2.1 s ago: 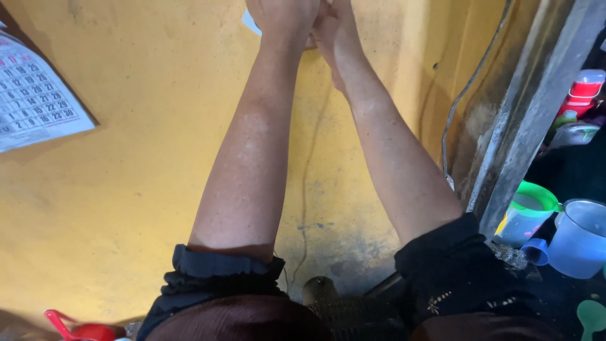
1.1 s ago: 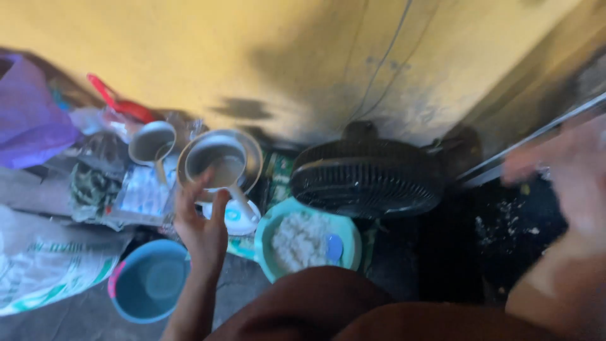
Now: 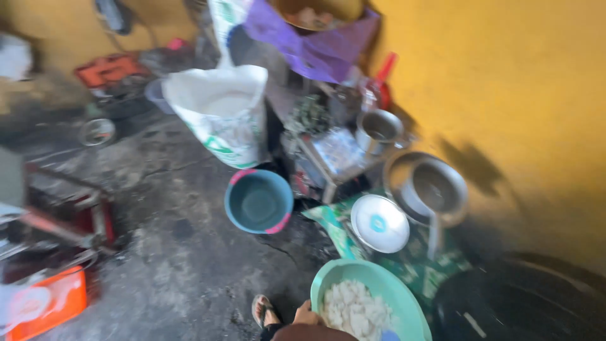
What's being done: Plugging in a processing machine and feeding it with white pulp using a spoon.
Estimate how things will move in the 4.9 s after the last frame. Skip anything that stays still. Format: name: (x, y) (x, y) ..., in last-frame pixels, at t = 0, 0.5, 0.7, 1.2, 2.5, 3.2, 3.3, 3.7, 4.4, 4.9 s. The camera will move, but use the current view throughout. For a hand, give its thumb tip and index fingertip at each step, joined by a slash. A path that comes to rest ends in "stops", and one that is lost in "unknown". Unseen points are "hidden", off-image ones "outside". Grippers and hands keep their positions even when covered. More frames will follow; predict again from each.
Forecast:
mint green plastic basin of white pulp: (369, 308) (223, 243) (169, 234) (20, 189) outside outside outside outside outside outside
blue plastic spoon: (389, 336) (270, 253) (230, 239) (109, 185) outside outside outside outside outside outside
left hand: (323, 313)/(321, 304) (179, 266)/(177, 273) (111, 257)/(110, 268) outside outside outside outside outside outside outside

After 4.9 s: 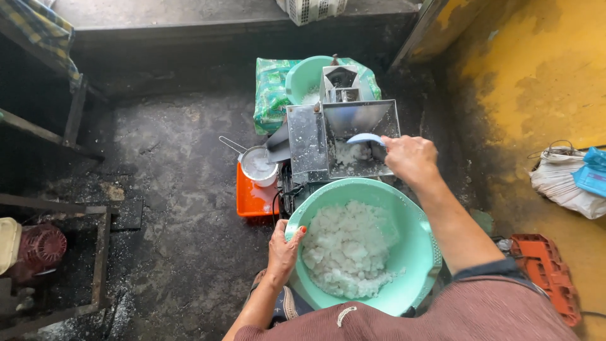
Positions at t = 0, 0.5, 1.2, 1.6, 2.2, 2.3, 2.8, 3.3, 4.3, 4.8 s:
mint green plastic basin of white pulp: (363, 248) (362, 248) (365, 244) (365, 247) (365, 241) (362, 241) (358, 236) stops
blue plastic spoon: (373, 139) (366, 117) (378, 134) (366, 139) (364, 254) (364, 254) (390, 216) (373, 134) (385, 200) (384, 203)
left hand: (304, 227)/(294, 230) (308, 226)/(298, 228) (309, 224)/(299, 226) (311, 224)/(301, 225) (310, 216)/(300, 220) (308, 214)/(299, 217) (303, 212)/(294, 217) (303, 209)/(294, 212) (305, 195)/(294, 198) (304, 195)/(295, 198)
right hand: (398, 154)/(382, 146) (378, 134)/(377, 140) (381, 132)/(389, 140) (388, 147)/(378, 146) (374, 255)/(367, 251) (373, 256)/(366, 252) (401, 217)/(391, 212) (396, 171)/(385, 148) (408, 217)/(403, 208) (406, 219)/(401, 209)

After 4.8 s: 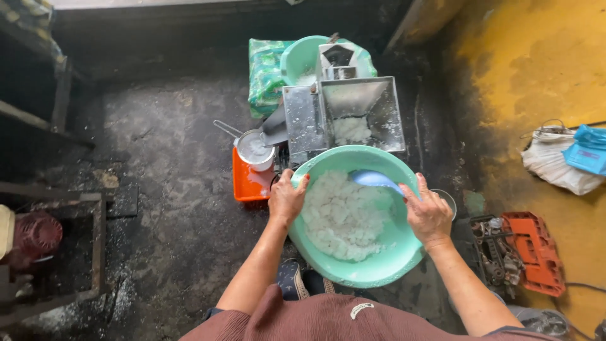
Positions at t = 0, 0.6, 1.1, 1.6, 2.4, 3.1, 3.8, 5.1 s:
blue plastic spoon: (384, 182) (386, 177) (385, 176) (386, 178) (381, 179) (350, 206) (372, 208) (381, 244)
left hand: (306, 175)/(296, 178) (304, 182)/(295, 185) (303, 186)/(295, 189) (305, 183)/(296, 187) (302, 177)/(298, 186) (300, 186)/(297, 196) (299, 186)/(296, 196) (303, 193)/(300, 203)
right hand: (407, 197)/(402, 187) (408, 196)/(403, 184) (409, 196)/(403, 184) (410, 195)/(403, 183) (408, 194)/(402, 184) (385, 221)/(360, 203) (385, 217)/(376, 205) (389, 252)/(381, 240)

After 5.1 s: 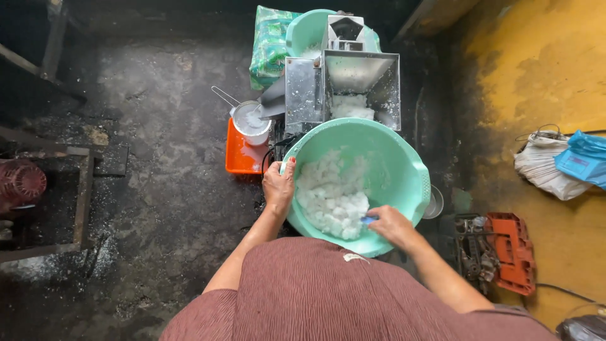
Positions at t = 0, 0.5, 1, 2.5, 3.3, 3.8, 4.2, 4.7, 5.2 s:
mint green plastic basin of white pulp: (354, 188) (354, 190) (353, 188) (359, 190) (351, 192) (357, 188) (360, 187) (362, 186) (367, 187)
blue plastic spoon: (365, 220) (373, 196) (369, 98) (391, 164) (365, 104) (366, 102) (365, 102) (361, 91) (375, 91)
left hand: (293, 159)/(289, 170) (293, 159)/(289, 168) (298, 156)/(293, 166) (304, 155)/(297, 166) (294, 155)/(287, 168) (300, 153)/(293, 166) (302, 153)/(295, 165) (305, 153)/(298, 165) (311, 152)/(303, 164)
right hand: (371, 228)/(365, 216) (385, 208)/(378, 194) (393, 123)/(382, 103) (395, 180)/(393, 162) (378, 102)/(368, 102) (382, 101)/(375, 109) (377, 101)/(376, 109) (377, 92)/(383, 101) (394, 98)/(387, 107)

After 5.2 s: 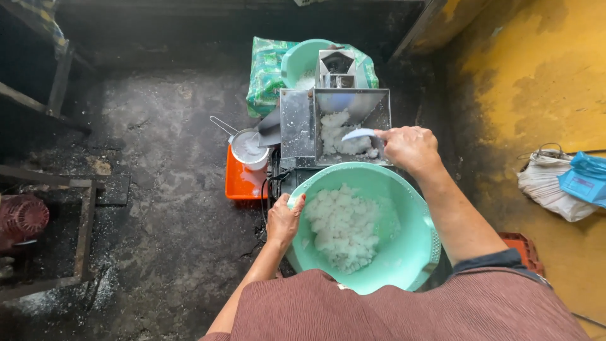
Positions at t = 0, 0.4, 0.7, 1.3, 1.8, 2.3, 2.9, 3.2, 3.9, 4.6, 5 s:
blue plastic spoon: (365, 134) (361, 118) (362, 136) (367, 134) (355, 228) (356, 216) (391, 194) (389, 204) (365, 234) (378, 168) (398, 229)
left hand: (304, 195)/(297, 206) (305, 194)/(298, 205) (306, 194)/(298, 205) (300, 197)/(294, 208) (304, 200)/(298, 209) (301, 203)/(295, 214) (300, 205)/(294, 215) (298, 208)/(293, 218) (298, 199)/(291, 208) (299, 198)/(293, 207) (301, 202)/(296, 211)
right hand: (385, 141)/(378, 148) (381, 126)/(367, 127) (374, 138)/(370, 143) (392, 145)/(377, 138) (381, 243)/(370, 235) (382, 231)/(365, 216) (408, 218)/(400, 206) (402, 228)/(393, 220) (378, 244)/(369, 232) (417, 192)/(394, 173) (416, 250)/(419, 255)

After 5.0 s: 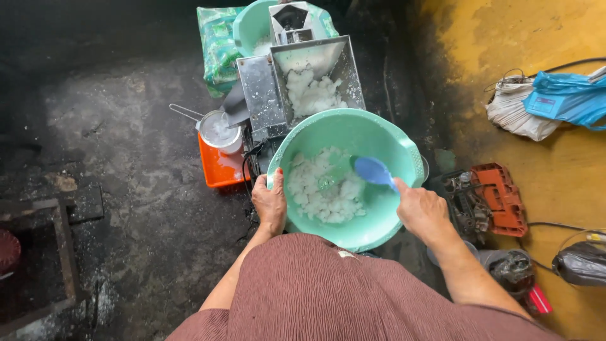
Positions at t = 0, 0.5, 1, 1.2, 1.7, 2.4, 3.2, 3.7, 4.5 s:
blue plastic spoon: (381, 176) (348, 157) (316, 176) (335, 188) (349, 157) (350, 210) (360, 109) (347, 115) (340, 190)
left hand: (280, 169)/(277, 180) (281, 170)/(278, 180) (285, 170)/(282, 180) (282, 172)/(281, 182) (284, 175)/(283, 186) (284, 174)/(282, 185) (270, 175)/(268, 185) (270, 179)/(269, 189) (274, 174)/(271, 184)
right hand: (401, 192)/(405, 197) (367, 172)/(353, 162) (340, 175)/(333, 174) (361, 185)/(349, 187) (370, 172)/(356, 164) (361, 219)/(352, 213) (374, 130)/(365, 111) (383, 133)/(365, 119) (361, 206)/(352, 194)

